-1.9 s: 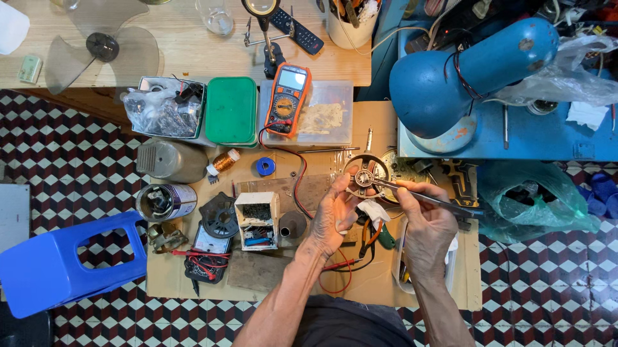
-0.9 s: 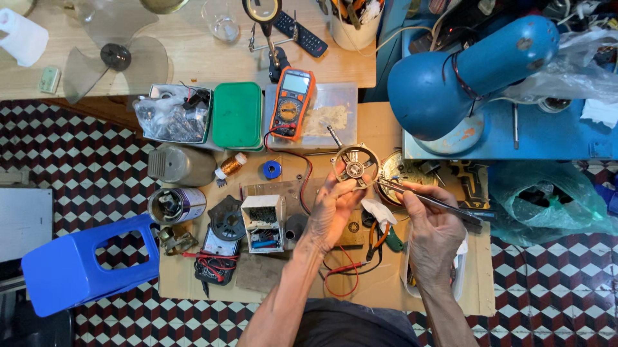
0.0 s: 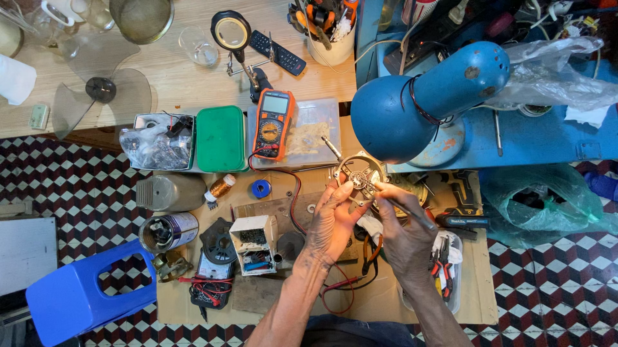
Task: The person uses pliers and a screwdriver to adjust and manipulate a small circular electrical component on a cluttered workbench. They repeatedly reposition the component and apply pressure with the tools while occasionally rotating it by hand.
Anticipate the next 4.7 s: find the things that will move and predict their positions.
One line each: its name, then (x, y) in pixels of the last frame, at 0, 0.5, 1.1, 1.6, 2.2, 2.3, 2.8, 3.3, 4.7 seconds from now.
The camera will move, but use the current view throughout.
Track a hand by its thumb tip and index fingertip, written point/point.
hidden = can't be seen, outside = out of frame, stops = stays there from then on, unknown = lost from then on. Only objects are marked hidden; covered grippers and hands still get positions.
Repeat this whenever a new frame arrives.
round metal fan motor end cover: (360, 179) (362, 180) (361, 182) (360, 183) (357, 187) (356, 186) (353, 186) (351, 186) (353, 192)
long dark metal tweezers: (404, 208) (409, 214) (403, 210) (406, 216) (407, 211) (405, 211) (405, 209) (402, 209) (387, 227)
left hand: (345, 187)/(348, 175) (345, 187)/(351, 172) (347, 190)/(348, 177) (346, 193)/(348, 176) (341, 196)/(346, 178) (340, 193)/(345, 176) (341, 198)/(341, 176) (340, 202)/(338, 178) (346, 207)/(341, 181)
right hand: (381, 200)/(382, 194) (386, 205)/(391, 199) (381, 203)/(383, 197) (383, 210)/(388, 201) (381, 206)/(388, 200) (381, 208)/(389, 199) (382, 206)/(388, 197) (378, 204)/(383, 196) (362, 221)/(372, 208)

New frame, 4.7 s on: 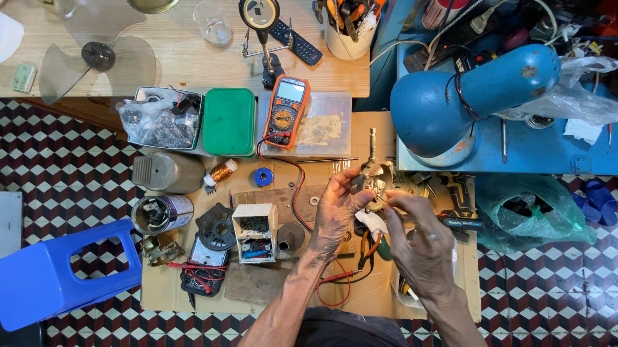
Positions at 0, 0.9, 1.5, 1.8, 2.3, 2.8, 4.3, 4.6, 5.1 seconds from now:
long dark metal tweezers: (409, 218) (423, 210) (426, 206) (425, 204) (424, 204) (422, 209) (427, 202) (426, 202) (431, 203)
left hand: (368, 197)/(359, 172) (346, 184)/(360, 171) (344, 181)/(365, 175) (343, 183)/(361, 175) (345, 184)/(363, 174) (343, 184)/(363, 179) (341, 185)/(362, 180) (341, 184)/(360, 180) (350, 187)/(365, 179)
right hand: (384, 211)/(396, 198) (396, 203)/(404, 197) (398, 201)/(405, 194) (399, 201)/(407, 195) (396, 201)/(402, 194) (397, 204)/(403, 196) (402, 199)/(406, 193) (399, 199)/(403, 193) (408, 200)/(413, 194)

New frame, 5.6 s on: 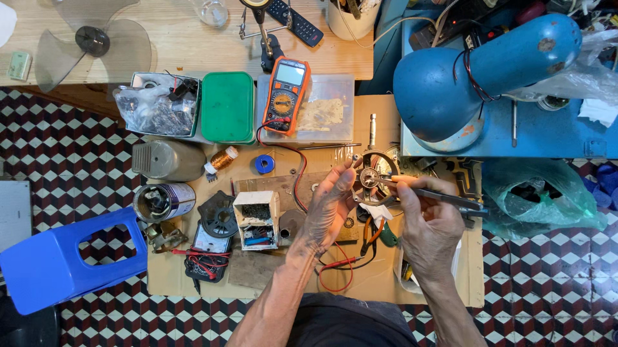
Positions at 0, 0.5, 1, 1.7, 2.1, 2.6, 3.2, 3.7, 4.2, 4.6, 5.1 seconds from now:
long dark metal tweezers: (430, 194) (415, 208) (421, 198) (413, 200) (412, 200) (404, 213) (412, 197) (406, 199) (419, 191) (417, 182) (419, 176)
left hand: (346, 173)/(357, 161) (350, 173)/(359, 164) (346, 170)/(362, 163) (342, 168)/(361, 165) (342, 169)/(360, 165) (347, 171)/(359, 169) (353, 177)/(360, 169) (351, 172)/(357, 166) (354, 173)/(356, 164) (355, 178)/(357, 163) (358, 181)/(361, 164)
right hand: (404, 189)/(412, 183) (387, 201)/(395, 195) (394, 194)/(403, 186) (389, 195)/(397, 187) (390, 194)/(396, 187) (379, 198)/(385, 192) (389, 192)/(396, 185) (382, 193)/(390, 183) (394, 186)/(404, 179) (391, 181)/(401, 174) (393, 178)/(402, 172)

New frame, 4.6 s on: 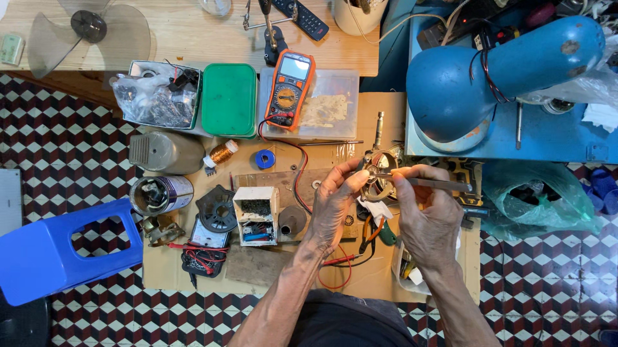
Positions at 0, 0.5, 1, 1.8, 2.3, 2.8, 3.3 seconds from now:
round metal fan motor end cover: (376, 174) (377, 176) (369, 159) (379, 163) (384, 166) (382, 170) (381, 172)
long dark metal tweezers: (425, 182) (427, 176) (441, 172) (436, 171) (442, 168) (445, 177) (434, 178)
left hand: (361, 176)/(362, 161) (364, 180)/(366, 162) (345, 140)/(366, 146) (365, 128)/(384, 147) (374, 130)/(389, 154) (376, 129)/(388, 165) (375, 134)/(385, 168)
right hand: (399, 180)/(408, 174) (400, 178)/(409, 171) (414, 174)/(424, 162) (411, 171)/(417, 163) (419, 167)/(420, 162) (426, 177)/(431, 170) (412, 178)/(418, 173)

